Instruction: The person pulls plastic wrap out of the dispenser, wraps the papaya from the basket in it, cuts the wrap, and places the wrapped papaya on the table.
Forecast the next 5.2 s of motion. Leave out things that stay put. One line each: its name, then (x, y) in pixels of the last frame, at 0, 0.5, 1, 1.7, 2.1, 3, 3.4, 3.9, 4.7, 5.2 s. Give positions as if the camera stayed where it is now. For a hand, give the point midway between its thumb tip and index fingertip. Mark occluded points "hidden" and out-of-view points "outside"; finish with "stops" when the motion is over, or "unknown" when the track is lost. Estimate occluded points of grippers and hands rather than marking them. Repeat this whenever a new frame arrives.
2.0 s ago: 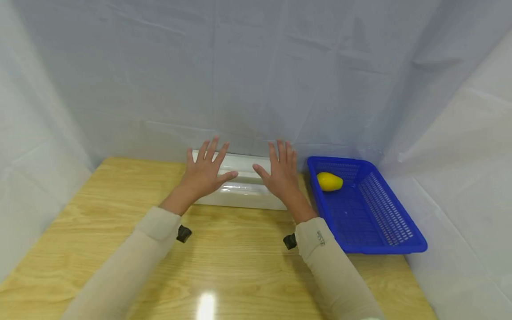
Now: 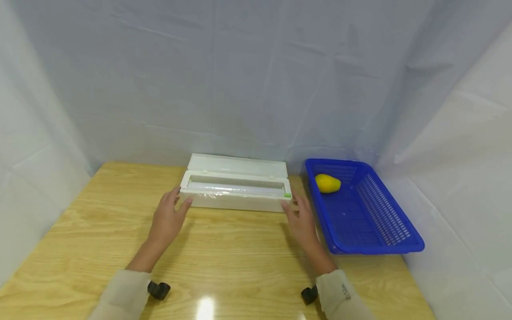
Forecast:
clear plastic wrap sheet: (236, 192) (236, 192) (235, 193) (235, 193) (235, 192) (234, 197) (234, 192) (234, 189) (234, 181) (234, 177)
left hand: (181, 191) (183, 195) (186, 195) (185, 192) (185, 190) (186, 197) (185, 194) (185, 186) (185, 171) (184, 165)
right hand: (280, 196) (278, 202) (273, 200) (272, 197) (273, 193) (271, 202) (273, 195) (274, 188) (275, 177) (276, 171)

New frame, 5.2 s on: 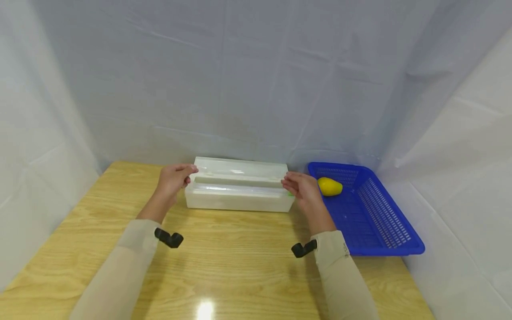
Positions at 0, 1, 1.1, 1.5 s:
left hand: (191, 166) (189, 159) (189, 157) (189, 154)
right hand: (280, 173) (282, 165) (282, 164) (284, 161)

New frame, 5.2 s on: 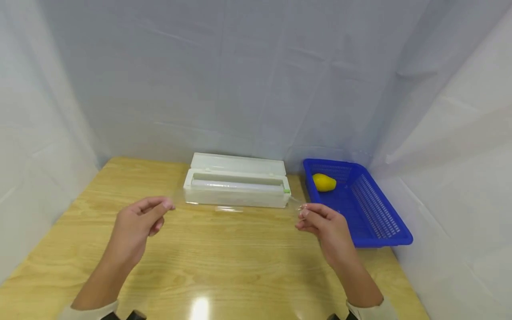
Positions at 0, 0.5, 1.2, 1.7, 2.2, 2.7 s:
clear plastic wrap sheet: hidden (234, 225) (234, 236) stops

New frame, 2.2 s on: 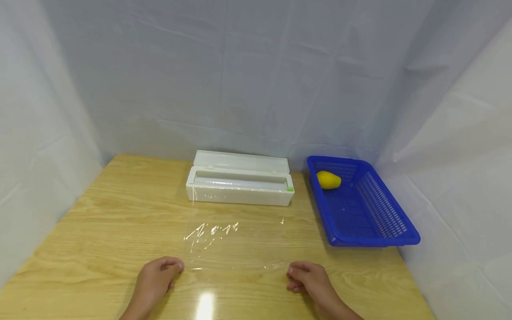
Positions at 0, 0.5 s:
right hand: (282, 264) (311, 211)

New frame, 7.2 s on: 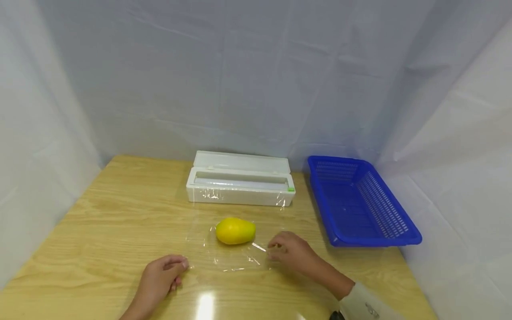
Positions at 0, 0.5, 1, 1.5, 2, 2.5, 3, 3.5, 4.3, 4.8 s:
yellow papaya: (235, 231) (235, 231) (235, 231) (237, 227) (237, 215) (236, 209) stops
clear plastic wrap sheet: (237, 234) (237, 233) (237, 232) (238, 222) (238, 211) stops
left hand: (184, 258) (182, 256) (187, 255) (186, 247) (187, 218) (191, 197) (194, 191) (194, 192) stops
right hand: (259, 249) (279, 268) (278, 257) (283, 237) (280, 212) (277, 197) (276, 196) (275, 196) (273, 199) (270, 199)

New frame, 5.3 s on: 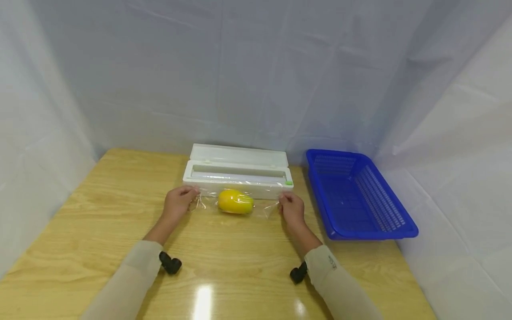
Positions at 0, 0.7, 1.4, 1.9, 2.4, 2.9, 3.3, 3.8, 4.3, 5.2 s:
left hand: (193, 189) (193, 191) (198, 190) (196, 191) (192, 188) (227, 198) (230, 198) (231, 196) (231, 194) (265, 177)
right hand: (272, 195) (271, 194) (270, 194) (270, 195) (272, 193) (237, 200) (234, 200) (234, 198) (238, 194) (271, 180)

